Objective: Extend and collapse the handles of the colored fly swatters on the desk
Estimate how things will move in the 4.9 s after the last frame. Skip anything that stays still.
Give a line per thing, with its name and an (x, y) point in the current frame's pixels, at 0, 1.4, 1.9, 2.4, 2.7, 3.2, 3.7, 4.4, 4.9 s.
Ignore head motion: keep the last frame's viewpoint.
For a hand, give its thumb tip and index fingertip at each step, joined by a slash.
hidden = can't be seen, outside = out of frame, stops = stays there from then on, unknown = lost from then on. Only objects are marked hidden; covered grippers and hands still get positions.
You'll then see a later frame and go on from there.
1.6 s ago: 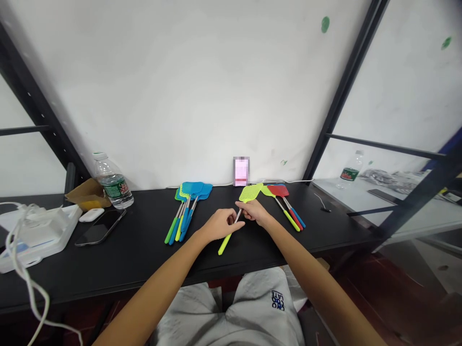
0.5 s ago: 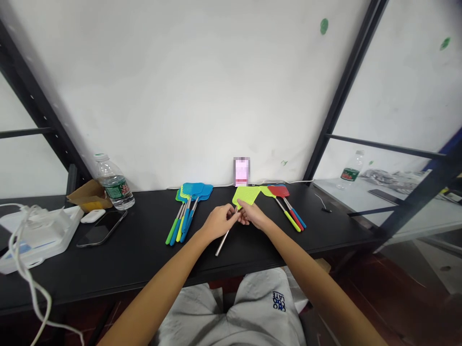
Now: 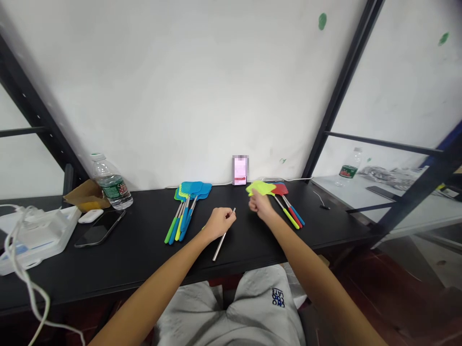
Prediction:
lime green fly swatter: (256, 189) (245, 197) (242, 202) (241, 202) (242, 203) (240, 200) (236, 200) (239, 186) (239, 187)
left hand: (234, 213)/(229, 222) (222, 211)/(216, 210) (226, 211)/(223, 215) (224, 210)/(222, 214) (233, 211)/(230, 216) (225, 207)/(224, 211) stops

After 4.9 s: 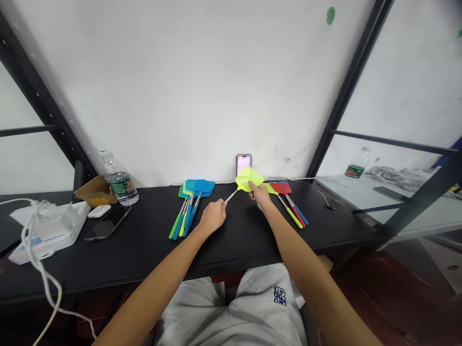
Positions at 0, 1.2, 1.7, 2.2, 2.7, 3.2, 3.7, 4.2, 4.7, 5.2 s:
lime green fly swatter: (242, 185) (246, 185) (259, 186) (257, 186) (238, 184) (198, 185) (196, 188) stops
lime green fly swatter: (279, 199) (279, 199) (279, 199) (279, 199) (279, 199) (275, 195) (254, 200) (243, 196) (257, 190) (259, 190)
left hand: (225, 203)/(224, 210) (229, 202)/(228, 206) (229, 205)/(226, 210) (228, 206)/(227, 210) (223, 202)/(222, 206) (197, 199)/(195, 201) (195, 198)/(190, 196) (205, 194)/(205, 198) (235, 204)/(231, 206) (234, 211)/(230, 217)
right hand: (247, 181)/(250, 187) (237, 187)/(246, 194) (257, 180)/(264, 189) (253, 181)/(258, 191) (243, 186)/(245, 196) (271, 197)/(277, 193) (255, 204)/(256, 200) (244, 192)/(240, 189) (259, 180)/(251, 190) (255, 187)/(256, 191)

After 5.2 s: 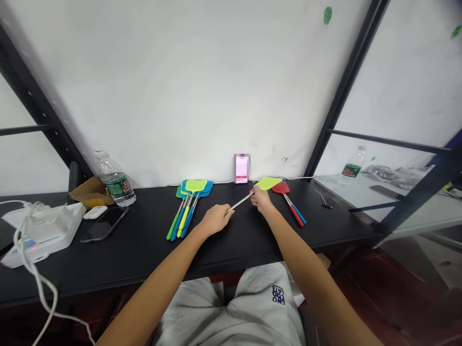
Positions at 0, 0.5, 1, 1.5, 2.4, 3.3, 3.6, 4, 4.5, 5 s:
lime green fly swatter: (256, 189) (258, 188) (238, 197) (280, 188) (242, 197) (247, 197) (247, 194) (245, 197) stops
left hand: (232, 210)/(228, 216) (227, 198)/(225, 202) (236, 206)/(229, 217) (232, 205)/(227, 216) (236, 211)/(228, 218) (223, 204)/(222, 203) (209, 208)/(210, 206) (216, 206)/(219, 206) (216, 206)/(219, 206) (224, 207)/(228, 209)
right hand: (253, 187)/(254, 190) (255, 183)/(252, 191) (232, 195)/(240, 198) unknown

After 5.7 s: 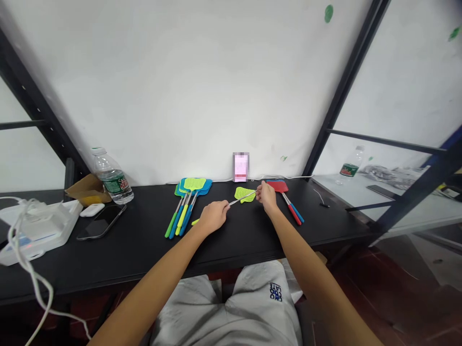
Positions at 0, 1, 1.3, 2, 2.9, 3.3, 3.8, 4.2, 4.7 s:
lime green fly swatter: (242, 197) (239, 196) (238, 194) (241, 195) (239, 199) (237, 199) (233, 192) (200, 185) (196, 186)
left hand: (229, 207)/(228, 211) (226, 205)/(225, 209) (223, 205)/(221, 209) (226, 206)/(223, 211) (227, 207)/(225, 213) (226, 207)/(223, 212) (222, 201)/(220, 205) (196, 196)/(195, 199) (191, 199)/(190, 199)
right hand: (261, 180)/(258, 188) (249, 186)/(255, 188) (235, 196)/(249, 189) (251, 181)/(255, 189) (247, 183)/(252, 190) (247, 183)/(249, 190) (252, 182)/(254, 188) (278, 193)/(284, 190) (277, 193)/(281, 191)

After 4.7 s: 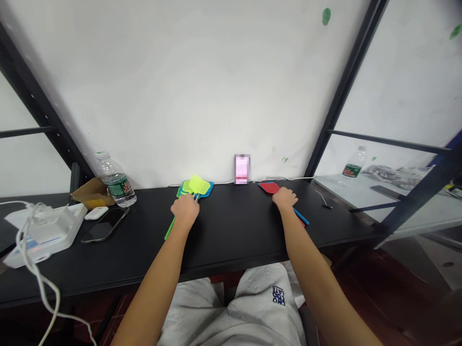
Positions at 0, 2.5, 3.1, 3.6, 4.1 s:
red fly swatter: (279, 193) (267, 184) (234, 198) (232, 198) (255, 188)
left hand: (193, 202)/(191, 202) (219, 205)/(214, 205) (233, 207)/(229, 216) (230, 206)/(229, 213) (226, 202)/(225, 211)
right hand: (279, 195)/(283, 193) (260, 182)/(258, 187) (230, 196)/(235, 204) (229, 195)/(236, 205) (251, 188)/(256, 194)

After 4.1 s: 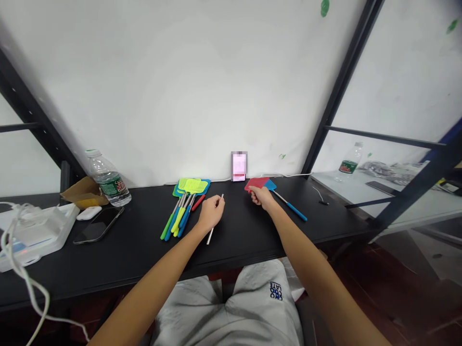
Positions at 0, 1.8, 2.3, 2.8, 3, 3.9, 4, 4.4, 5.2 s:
red fly swatter: (253, 185) (244, 192) (240, 194) (240, 193) (240, 193) (236, 194) (236, 194) (238, 194) (241, 185)
left hand: (224, 199)/(223, 208) (206, 205)/(206, 203) (217, 208)/(215, 207) (218, 206)/(217, 206) (217, 203)/(217, 204) (229, 206)/(228, 212) (231, 206)/(228, 214) (226, 202)/(223, 210) (228, 204)/(224, 212)

